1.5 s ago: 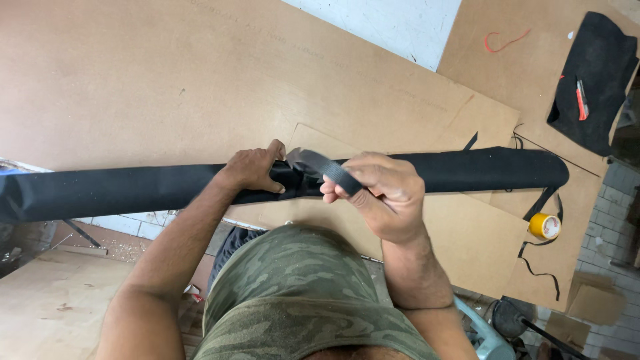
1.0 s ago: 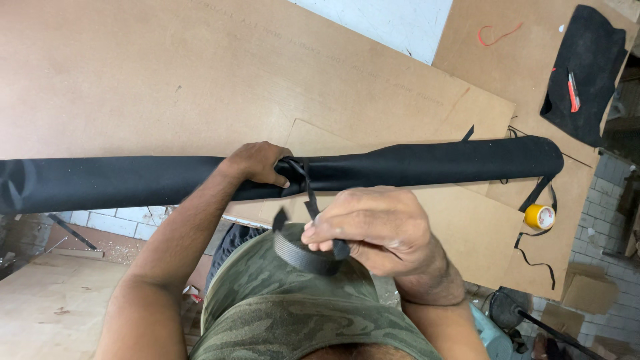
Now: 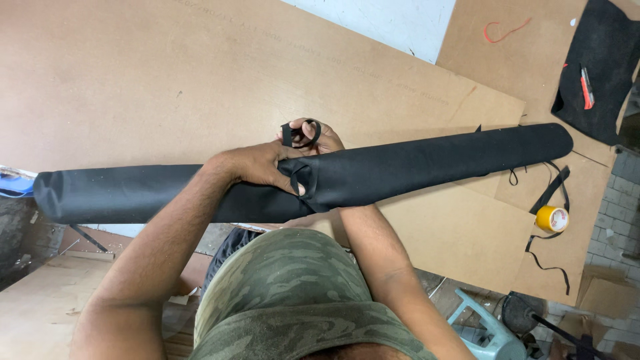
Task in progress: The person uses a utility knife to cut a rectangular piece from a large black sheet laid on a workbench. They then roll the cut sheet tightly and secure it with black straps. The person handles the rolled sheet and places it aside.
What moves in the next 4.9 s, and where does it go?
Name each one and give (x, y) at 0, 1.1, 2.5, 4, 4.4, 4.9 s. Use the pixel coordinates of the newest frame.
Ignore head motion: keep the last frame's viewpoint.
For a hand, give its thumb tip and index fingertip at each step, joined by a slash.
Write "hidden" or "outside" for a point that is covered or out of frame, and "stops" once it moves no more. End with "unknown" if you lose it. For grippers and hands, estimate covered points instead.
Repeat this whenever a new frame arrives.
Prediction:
rolled black sheet: (315, 183) (292, 132) (339, 182) (638, 248) (638, 248) (417, 208)
wide black strap: (300, 160) (440, 215) stops
tapered black strap: (478, 129) (478, 129) (478, 129) (562, 236) (506, 191) (491, 216)
left hand: (300, 197)/(310, 164) (289, 194)/(281, 178) (255, 189)/(230, 167) (565, 206)/(570, 197) (528, 153)/(531, 158) (432, 248)/(443, 211)
right hand: (304, 119)/(293, 123) (382, 150)/(395, 129) (521, 248)/(526, 243) outside (551, 309)/(555, 302) (540, 307)/(536, 301)

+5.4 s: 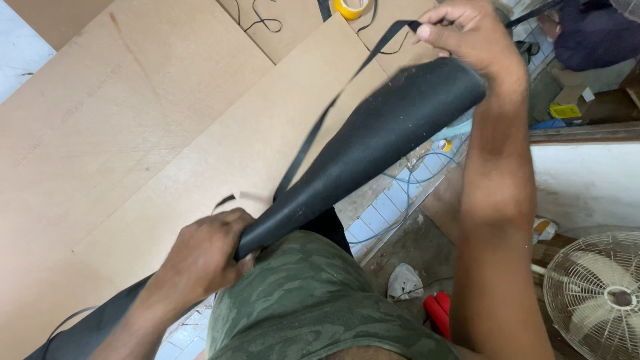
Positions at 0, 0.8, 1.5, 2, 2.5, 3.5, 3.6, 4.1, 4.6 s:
rolled black sheet: (160, 285) (89, 293) (98, 296) (99, 285) (99, 285) (99, 285) (99, 285) (99, 285) (92, 295)
tapered black strap: (320, 125) (266, 202) (235, 181) (240, 178) (228, 173) (224, 174) (223, 174) (229, 164) (232, 173)
left hand: (249, 258)/(254, 228) (241, 171)/(227, 155) (243, 190)/(230, 188) (246, 189)/(257, 193) (236, 200)/(243, 192) (246, 173)/(245, 172) (241, 178)/(252, 179) (219, 196)/(218, 199) (125, 334)/(105, 333)
right hand: (421, 31)/(418, 27) (284, 232)/(287, 227) (230, 173)/(237, 169) (265, 186)/(274, 165) (267, 170)/(271, 156) (213, 168)/(207, 159) (231, 172)/(227, 160) (246, 131)/(252, 123) (243, 153)/(241, 141)

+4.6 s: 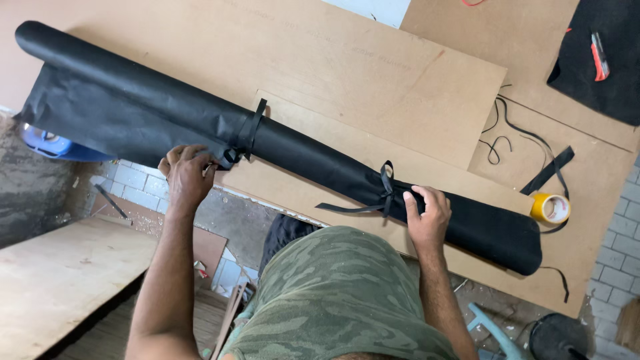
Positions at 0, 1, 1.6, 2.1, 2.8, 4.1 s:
rolled black sheet: (265, 138) (251, 121) (247, 127) (274, 148) (352, 193) (386, 174)
wide black strap: (250, 130) (245, 106) (236, 71) (274, 117) (348, 190) (348, 190)
thin black strap: (535, 138) (535, 138) (535, 138) (535, 138) (535, 138) (470, 200)
left hand: (215, 164)/(213, 151) (260, 99)/(253, 89) (238, 137)/(242, 107) (265, 136)/(264, 128) (328, 160)/(329, 147) (362, 208)/(383, 166)
right hand: (405, 194)/(414, 188) (253, 119)/(264, 118) (285, 72)/(277, 87) (274, 177)/(288, 125) (355, 207)/(371, 188) (361, 197)/(366, 194)

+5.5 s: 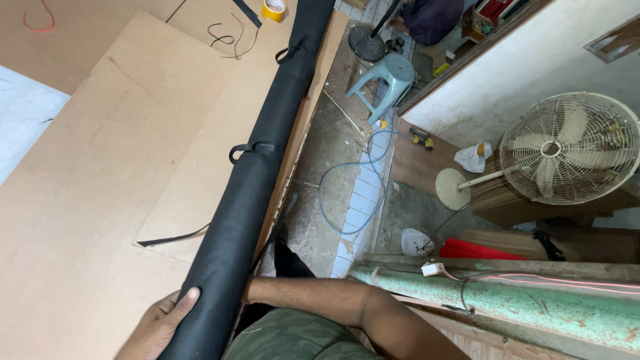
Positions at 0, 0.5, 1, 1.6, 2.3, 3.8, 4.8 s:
rolled black sheet: (260, 165) (244, 178) (207, 192) (151, 235) (80, 248) stops
thin black strap: (275, 228) (196, 270) (219, 286) (137, 282) (147, 287) (160, 286) (156, 298)
left hand: (197, 292)/(200, 299) (202, 298)/(193, 278) (159, 294)/(125, 264) (89, 327)/(86, 317) (102, 308)/(108, 308) (166, 306)/(173, 310) (146, 297)/(137, 307)
right hand: (201, 289)/(194, 290) (213, 301)/(206, 293) (229, 301)/(241, 296) (157, 286)/(168, 278) (109, 282)/(116, 283) (123, 274)/(142, 262) (128, 309)/(144, 300)

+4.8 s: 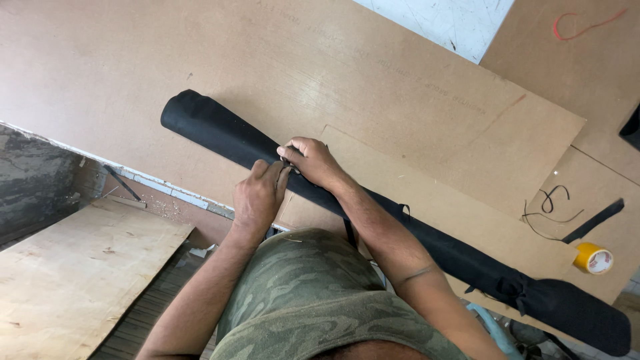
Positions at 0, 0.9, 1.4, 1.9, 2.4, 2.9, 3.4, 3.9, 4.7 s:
rolled black sheet: (400, 222) (400, 222) (399, 237) (370, 266) outside outside outside outside outside
thin black strap: (286, 165) (297, 166) (286, 180) hidden hidden hidden hidden hidden hidden
left hand: (288, 171)/(281, 163) (291, 165)/(285, 166) (291, 195)/(308, 157) (311, 244)/(347, 222) outside outside outside outside outside
right hand: (280, 149)/(285, 157) (319, 167)/(325, 165) (487, 277)/(489, 297) (425, 323)/(418, 306) outside outside outside outside outside

